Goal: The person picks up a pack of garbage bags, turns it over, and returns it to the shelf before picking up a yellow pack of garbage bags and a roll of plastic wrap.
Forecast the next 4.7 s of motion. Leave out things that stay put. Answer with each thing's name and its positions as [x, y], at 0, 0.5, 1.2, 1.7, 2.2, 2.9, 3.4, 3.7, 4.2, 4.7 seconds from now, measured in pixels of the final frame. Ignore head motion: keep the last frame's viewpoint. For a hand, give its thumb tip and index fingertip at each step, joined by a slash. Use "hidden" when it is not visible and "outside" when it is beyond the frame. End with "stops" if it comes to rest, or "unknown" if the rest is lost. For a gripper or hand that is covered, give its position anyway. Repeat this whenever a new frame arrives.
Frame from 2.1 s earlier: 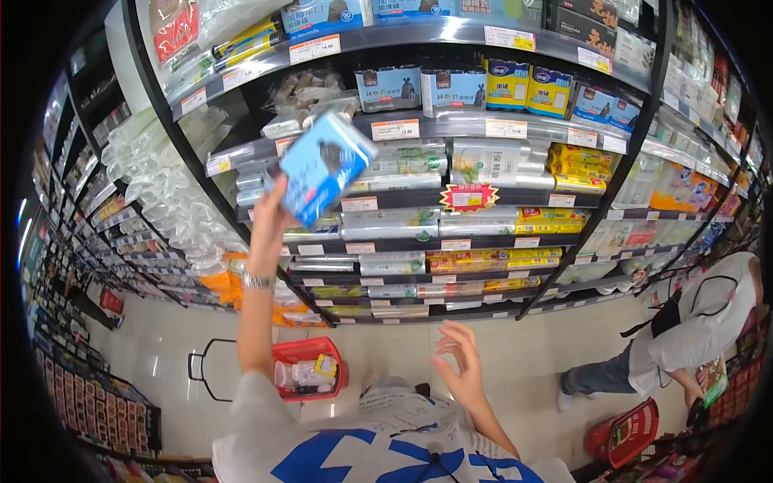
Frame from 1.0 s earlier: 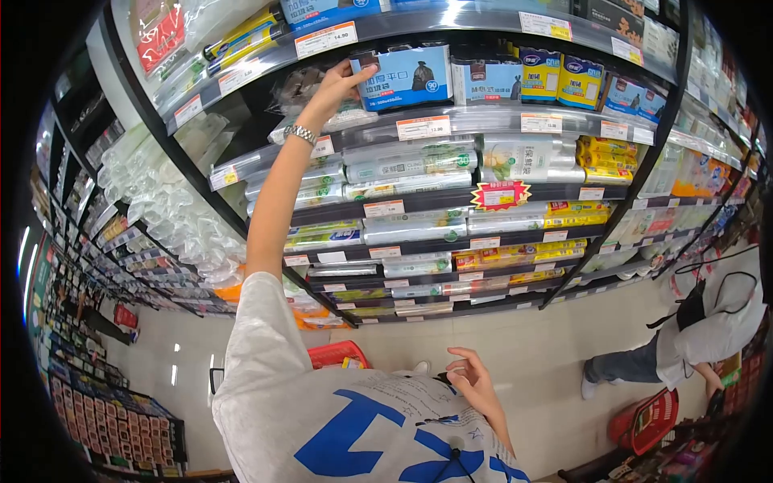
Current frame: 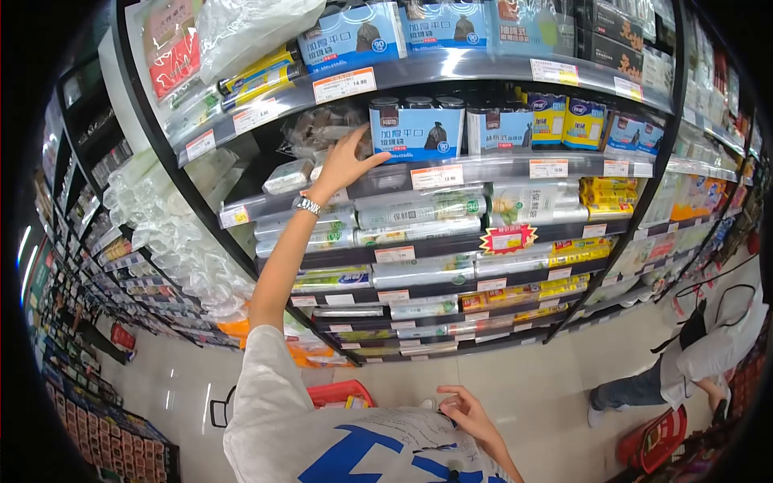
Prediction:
blue pack of garbage bags: [417, 132] [422, 154] [458, 11] [463, 23] [466, 23] hidden hidden hidden hidden hidden
yellow pack of garbage bags: [355, 402] [355, 402] [355, 402] [355, 402] [355, 402] [355, 402] [355, 402] [355, 402] [364, 409] [322, 420]
left hand: [388, 155]/[369, 128] [378, 171]/[374, 134] [439, 14]/[410, 3] [432, 20]/outside [468, 34]/outside [385, 428]/[393, 424] [323, 432]/[337, 436] [340, 434]/[341, 435] [360, 411]/[351, 413] [318, 424]/[322, 431]
right hand: [443, 409]/[442, 391] [446, 412]/[445, 395] [458, 419]/[457, 401] [459, 420]/[458, 402] [470, 428]/[469, 411] [400, 438]/[393, 416] [344, 441]/[344, 429] [336, 463]/[361, 451] [347, 448]/[363, 435] [349, 457]/[365, 446]

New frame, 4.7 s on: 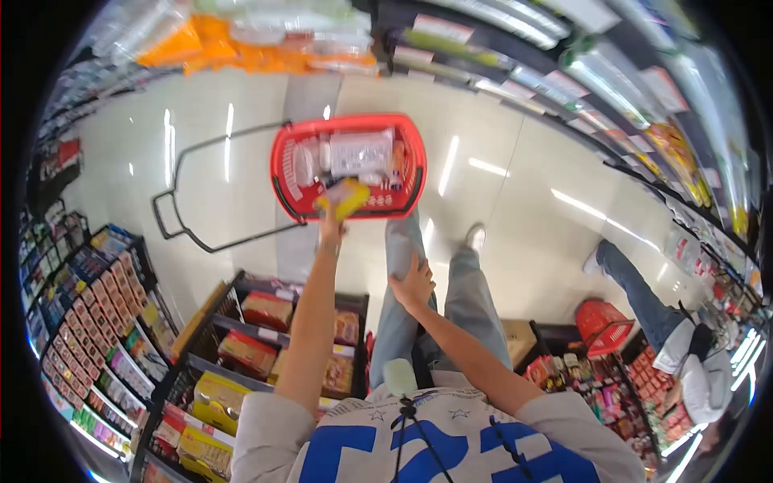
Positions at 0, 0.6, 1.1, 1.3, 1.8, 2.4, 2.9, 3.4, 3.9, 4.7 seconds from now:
yellow pack of garbage bags: [344, 198] [439, 252] [536, 310] [609, 366] [644, 401] [662, 438] [659, 417] [655, 408] [654, 412] [619, 442]
left hand: [334, 203]/[338, 212] [415, 303]/[391, 301] [538, 313]/[522, 302] [602, 374]/[587, 359] [606, 447]/[610, 433] [553, 460]/[533, 462] [517, 464]/[492, 464] [493, 443]/[479, 439] unknown
right hand: [394, 277]/[417, 255] [599, 321]/[591, 311] [594, 378]/[617, 373] [592, 377]/[614, 377] [647, 412]/[643, 397] [644, 460]/[672, 425] [643, 446]/[663, 408] [631, 443]/[652, 402] [631, 446]/[645, 414] [601, 464]/[622, 428]

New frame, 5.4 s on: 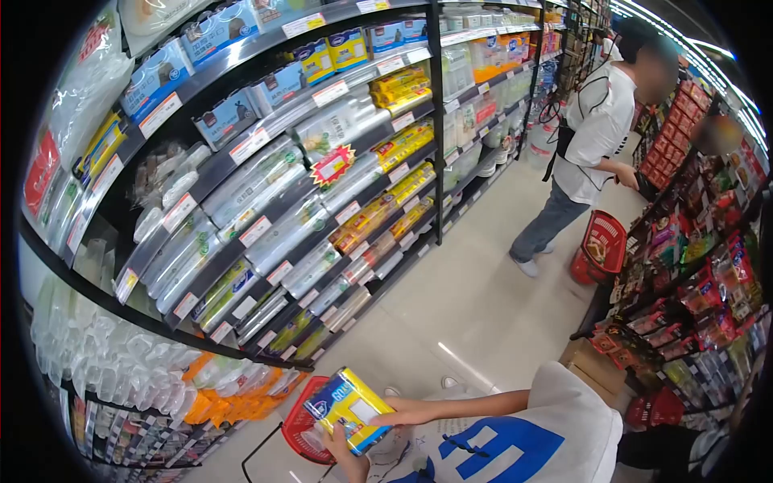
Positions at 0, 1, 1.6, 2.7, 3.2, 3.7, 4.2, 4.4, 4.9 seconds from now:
yellow pack of garbage bags: [350, 412] [462, 352] [375, 390] [272, 403] [270, 394] [324, 365] [375, 321] [391, 303] [411, 298]
left hand: [337, 425]/[335, 412] [453, 370]/[454, 371] [370, 411]/[360, 403] [275, 432]/[275, 415] [267, 426]/[270, 409] [316, 396]/[316, 392] [362, 354]/[360, 336] [380, 334]/[379, 319] [398, 331]/[402, 318]
right hand: [374, 423]/[367, 422] [480, 373]/[470, 367] [406, 410]/[408, 406] [282, 423]/[291, 422] [284, 410]/[288, 414] [346, 376]/[358, 389] [397, 343]/[388, 349] [418, 319]/[409, 329] [435, 309]/[435, 324]

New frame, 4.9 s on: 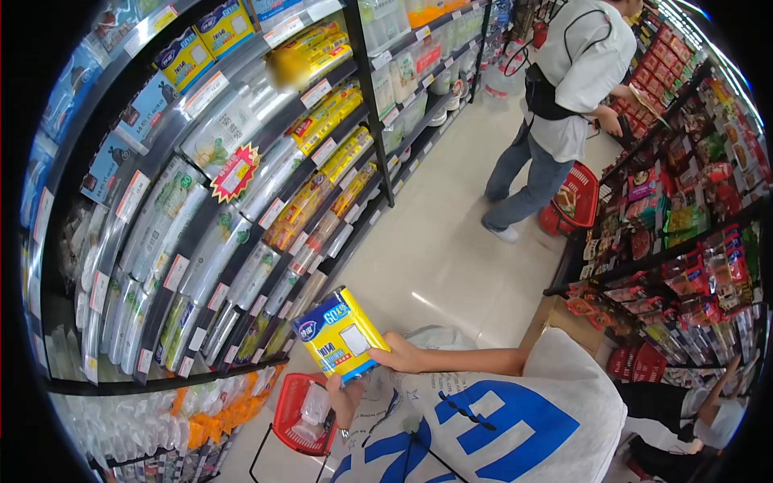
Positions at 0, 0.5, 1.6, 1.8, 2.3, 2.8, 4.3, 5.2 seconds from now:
yellow pack of garbage bags: [342, 336] [348, 339] [287, 419] [279, 432] [258, 444] [282, 419] [315, 357] [270, 411]
left hand: [334, 377]/[339, 351] [338, 378]/[345, 350] [283, 447]/[284, 427] [276, 457]/[277, 438] [262, 466]/[263, 447] [282, 447]/[284, 430] [336, 371]/[330, 378] [263, 441]/[260, 442]
right hand: [368, 354]/[374, 362] [376, 353]/[380, 363] [305, 440]/[307, 433] [295, 450]/[299, 444] [272, 459]/[274, 454] [303, 438]/[300, 431] [320, 375]/[320, 330] [277, 421]/[276, 407]

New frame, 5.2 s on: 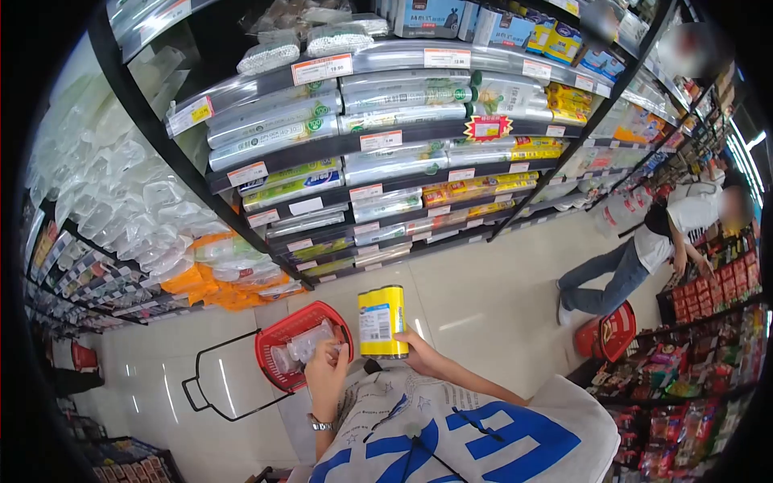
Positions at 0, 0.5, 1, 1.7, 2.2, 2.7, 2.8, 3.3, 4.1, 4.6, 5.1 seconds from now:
yellow pack of garbage bags: [382, 322] [385, 341] [406, 341] [477, 354] [499, 354] [438, 355] [425, 356] [395, 365] [393, 344] [389, 348] [385, 369]
left hand: [345, 347]/[337, 345] [356, 329]/[360, 337] [382, 325]/[389, 328] [455, 344]/[464, 338] [478, 342]/[490, 340] [406, 348]/[422, 339] [397, 347]/[414, 339] [365, 348]/[386, 347] [366, 326]/[385, 327] [361, 331]/[378, 331] [356, 352]/[377, 350]
right hand: [394, 335]/[382, 322] [405, 355]/[379, 344] [425, 352]/[403, 344] [498, 365]/[471, 359] [514, 366]/[489, 359] [459, 368]/[433, 362] [443, 368]/[417, 363] [403, 384]/[386, 372] [405, 363]/[389, 349] [403, 366]/[387, 354] [396, 386]/[380, 373]

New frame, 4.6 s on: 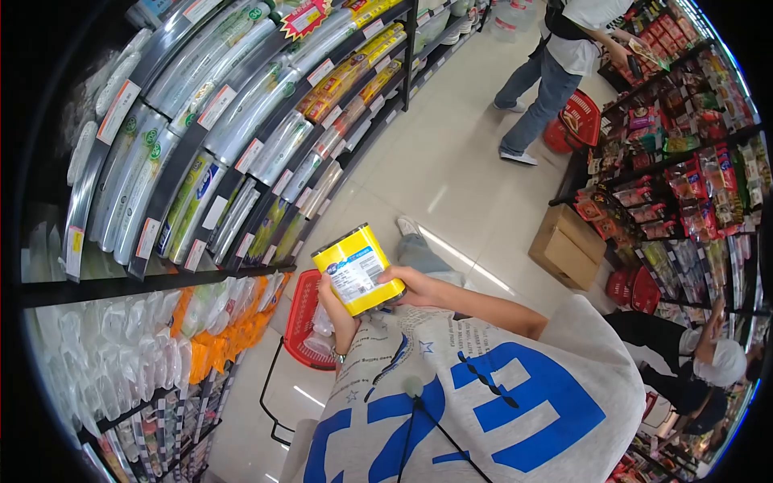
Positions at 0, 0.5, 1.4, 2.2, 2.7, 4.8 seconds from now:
yellow pack of garbage bags: [358, 270] [369, 292] [462, 240] [496, 216] [412, 233] hidden
left hand: [321, 275]/[339, 262] [332, 298]/[351, 280] [428, 247]/[442, 238] [493, 232]/[477, 217] [391, 254]/[406, 227] [377, 329]/[389, 322]
right hand: [379, 278]/[361, 277] [388, 301]/[370, 299] [487, 237]/[461, 244] [528, 220]/[514, 194] [439, 272]/[423, 192] [404, 187]/[401, 188]

